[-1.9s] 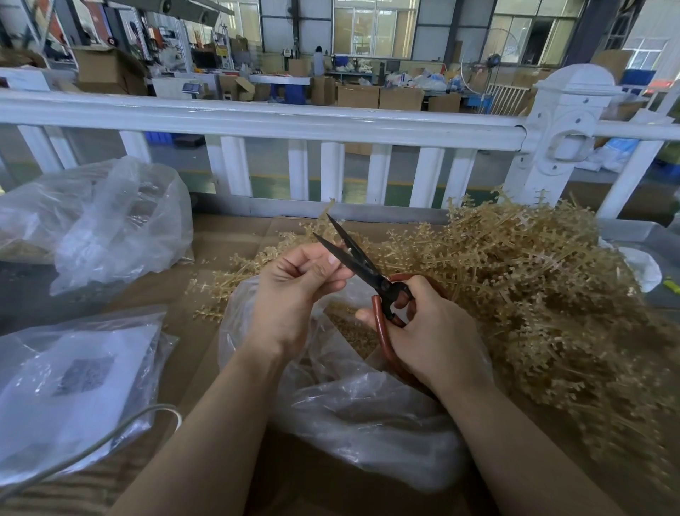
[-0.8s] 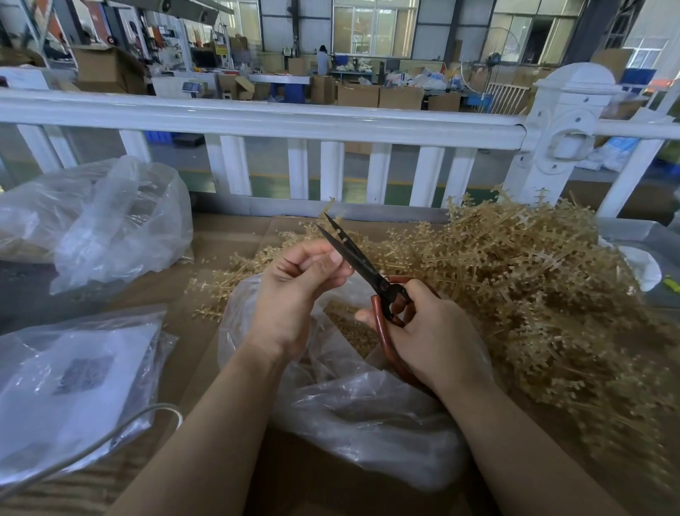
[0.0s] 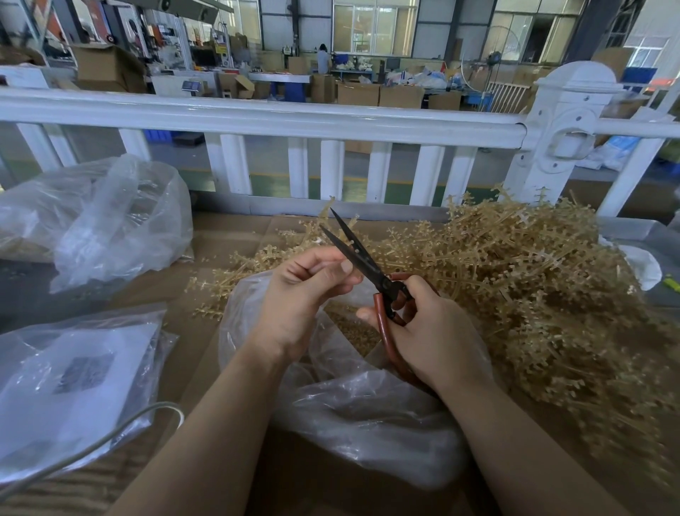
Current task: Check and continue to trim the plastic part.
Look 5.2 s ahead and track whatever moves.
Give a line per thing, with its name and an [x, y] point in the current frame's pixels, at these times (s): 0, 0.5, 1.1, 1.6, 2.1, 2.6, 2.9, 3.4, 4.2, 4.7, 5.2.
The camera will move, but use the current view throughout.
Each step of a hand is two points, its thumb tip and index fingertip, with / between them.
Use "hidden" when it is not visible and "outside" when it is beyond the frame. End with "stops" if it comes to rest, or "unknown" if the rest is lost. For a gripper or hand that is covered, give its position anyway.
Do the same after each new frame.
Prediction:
red-handled scissors: [386, 286] [384, 285] [387, 287] [395, 277] [403, 273] [415, 268] [412, 271] [389, 281] [382, 286] stops
golden plastic sprig: [351, 249] [350, 248] [351, 246] [373, 271] [376, 298] [382, 291] [385, 283] [356, 267] [340, 264] [344, 264] [346, 268]
left hand: [347, 269]/[351, 264] [351, 267]/[354, 262] [348, 265]/[350, 258] [372, 289]/[375, 281] [384, 308]/[390, 298] [371, 269]/[367, 264] [386, 288]/[390, 281] [354, 266]/[353, 270] [338, 267]/[349, 267] stops
right hand: [364, 312]/[391, 299] [364, 308]/[394, 300] [362, 308]/[386, 298] [371, 297]/[380, 294] [379, 293]/[383, 290] [388, 288]/[390, 293] [383, 291]/[390, 291] [362, 300]/[386, 289] [359, 309]/[392, 301] stops

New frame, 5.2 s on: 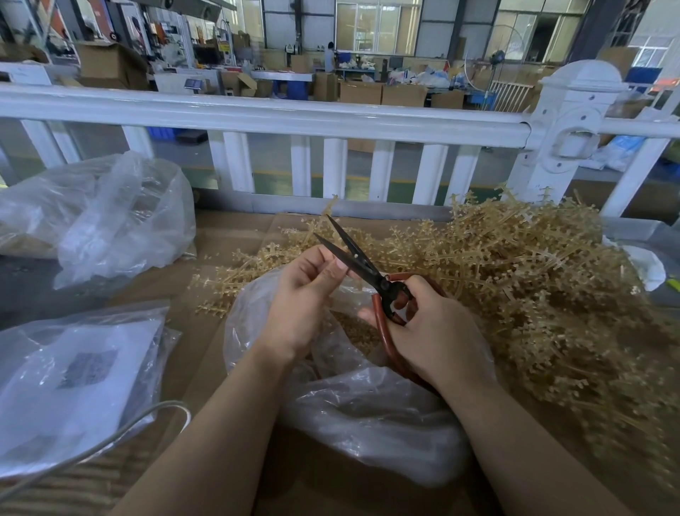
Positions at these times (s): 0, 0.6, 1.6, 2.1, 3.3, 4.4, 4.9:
golden plastic sprig: [350, 266] [350, 267] [347, 262] [348, 262] [346, 273] [352, 296] [350, 300]
left hand: [344, 263]/[352, 264] [344, 263]/[349, 267] [344, 264]/[351, 262] [345, 262]/[351, 262] [344, 258]/[349, 260] [352, 276]/[354, 274] [344, 262]/[349, 264]

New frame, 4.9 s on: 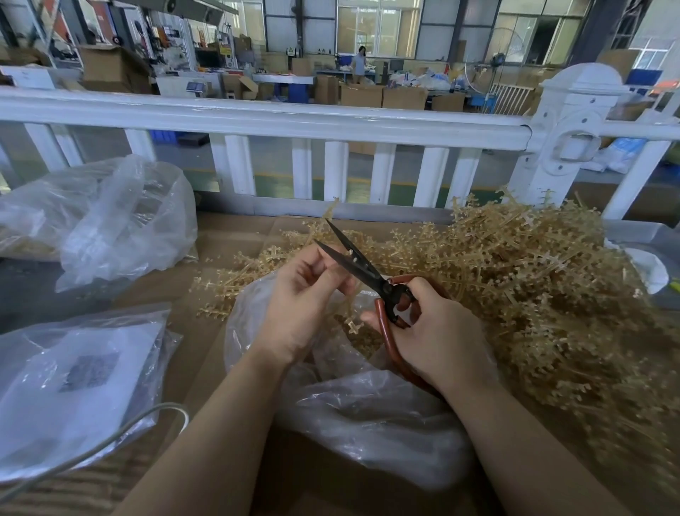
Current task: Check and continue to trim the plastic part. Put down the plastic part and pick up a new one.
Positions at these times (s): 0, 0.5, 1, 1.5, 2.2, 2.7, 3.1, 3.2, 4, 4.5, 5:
red-handled scissors: [386, 289] [388, 287] [388, 289] [387, 289] [387, 288] [401, 276] [399, 278] [395, 280] [436, 269] [435, 269] [441, 267]
golden plastic sprig: [351, 303] [355, 305] [355, 307] [353, 306] [354, 306] [361, 311] [365, 313] [364, 314] [383, 282] [380, 280] [382, 269]
left hand: [344, 265]/[350, 267] [352, 270]/[357, 271] [351, 273]/[355, 279] [348, 267]/[353, 270] [350, 268]/[355, 268] [351, 271]/[354, 271] [354, 276]/[357, 275] [356, 271]/[360, 270] [374, 300]/[367, 285] [375, 301]/[374, 269] [359, 274]/[360, 261]
right hand: [368, 312]/[394, 302] [368, 313]/[402, 304] [369, 312]/[403, 309] [364, 312]/[395, 304] [365, 310]/[394, 304] [380, 295]/[388, 299] [378, 301]/[381, 291] [374, 303]/[381, 300] [398, 283]/[395, 283] [398, 286]/[399, 287] [412, 279]/[401, 268]

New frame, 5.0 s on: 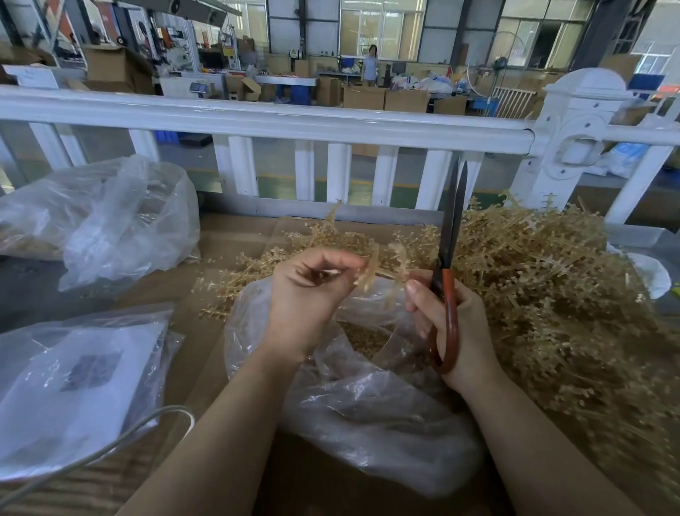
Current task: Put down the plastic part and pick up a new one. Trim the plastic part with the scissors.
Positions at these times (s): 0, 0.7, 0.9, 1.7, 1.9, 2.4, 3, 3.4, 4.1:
red-handled scissors: [444, 270] [435, 274] [430, 276] [436, 275] [436, 275] [410, 285] [394, 283] [387, 287] [387, 291]
golden plastic sprig: [385, 271] [384, 281] [384, 283] [386, 281] [385, 284] [370, 302] [344, 294] stops
left hand: [362, 277]/[363, 264] [369, 278]/[368, 277] [376, 282]/[377, 278] [368, 274]/[368, 257] [367, 280]/[372, 279] [375, 282]/[372, 283] [348, 261]/[346, 272] [349, 269]/[352, 269] [353, 265]/[354, 266]
right hand: [416, 282]/[404, 271] [405, 288]/[397, 302] [394, 295]/[392, 286] [396, 294]/[396, 286] [395, 294]/[395, 287] [377, 314]/[384, 304] [363, 310]/[394, 301] [360, 313]/[397, 306] [361, 319]/[388, 309]

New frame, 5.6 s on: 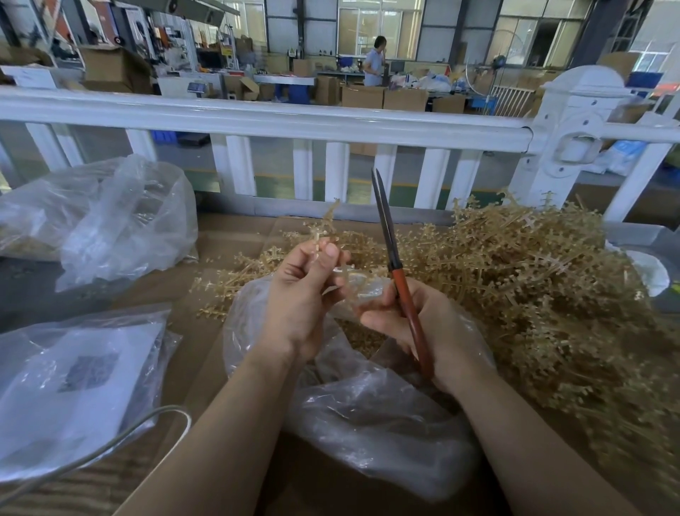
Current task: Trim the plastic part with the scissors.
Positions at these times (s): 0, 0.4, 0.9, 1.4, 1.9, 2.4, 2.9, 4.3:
red-handled scissors: [396, 271] [419, 266] [397, 276] [382, 287] [383, 288] [394, 280] [396, 279] [384, 289]
golden plastic sprig: [336, 266] [365, 278] [324, 255] [320, 248] [318, 247] [318, 254] [340, 259] [339, 256]
left hand: [338, 249]/[336, 250] [373, 281]/[364, 277] [354, 268]/[359, 268] [346, 264]/[345, 259] [340, 261]/[343, 257] [346, 261]/[339, 272] [342, 260]/[351, 261] [346, 267]/[346, 253]
right hand: [357, 324]/[380, 308] [378, 297]/[396, 291] [385, 287]/[392, 282] [359, 310]/[393, 302] [361, 312]/[394, 309] [372, 302]/[388, 306] [375, 299]/[389, 303] [365, 315]/[394, 308]

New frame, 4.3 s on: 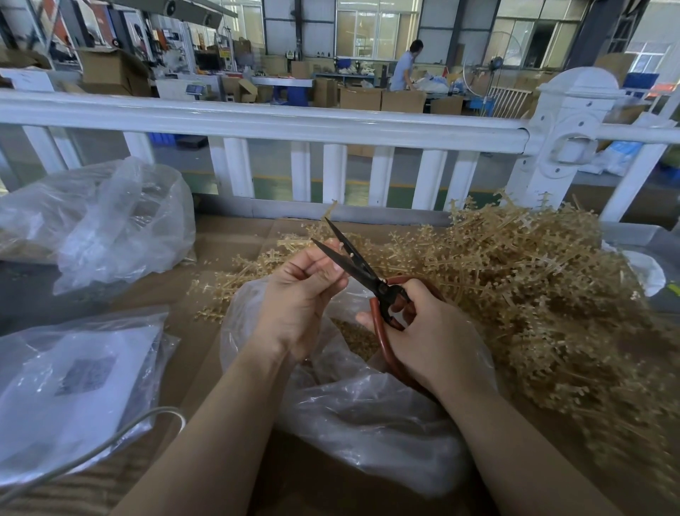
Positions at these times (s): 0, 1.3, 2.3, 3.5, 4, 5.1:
golden plastic sprig: [336, 257] [334, 258] [331, 255] [315, 249] [316, 242] [325, 245]
left hand: [343, 269]/[343, 255] [343, 267]/[341, 258] [345, 276]/[344, 274] [330, 262]/[334, 261] [331, 260]/[331, 260] [339, 265]/[348, 262]
right hand: [362, 317]/[392, 309] [363, 318]/[391, 308] [363, 311]/[400, 311] [362, 314]/[381, 292] [362, 314]/[391, 304] [365, 313]/[401, 315]

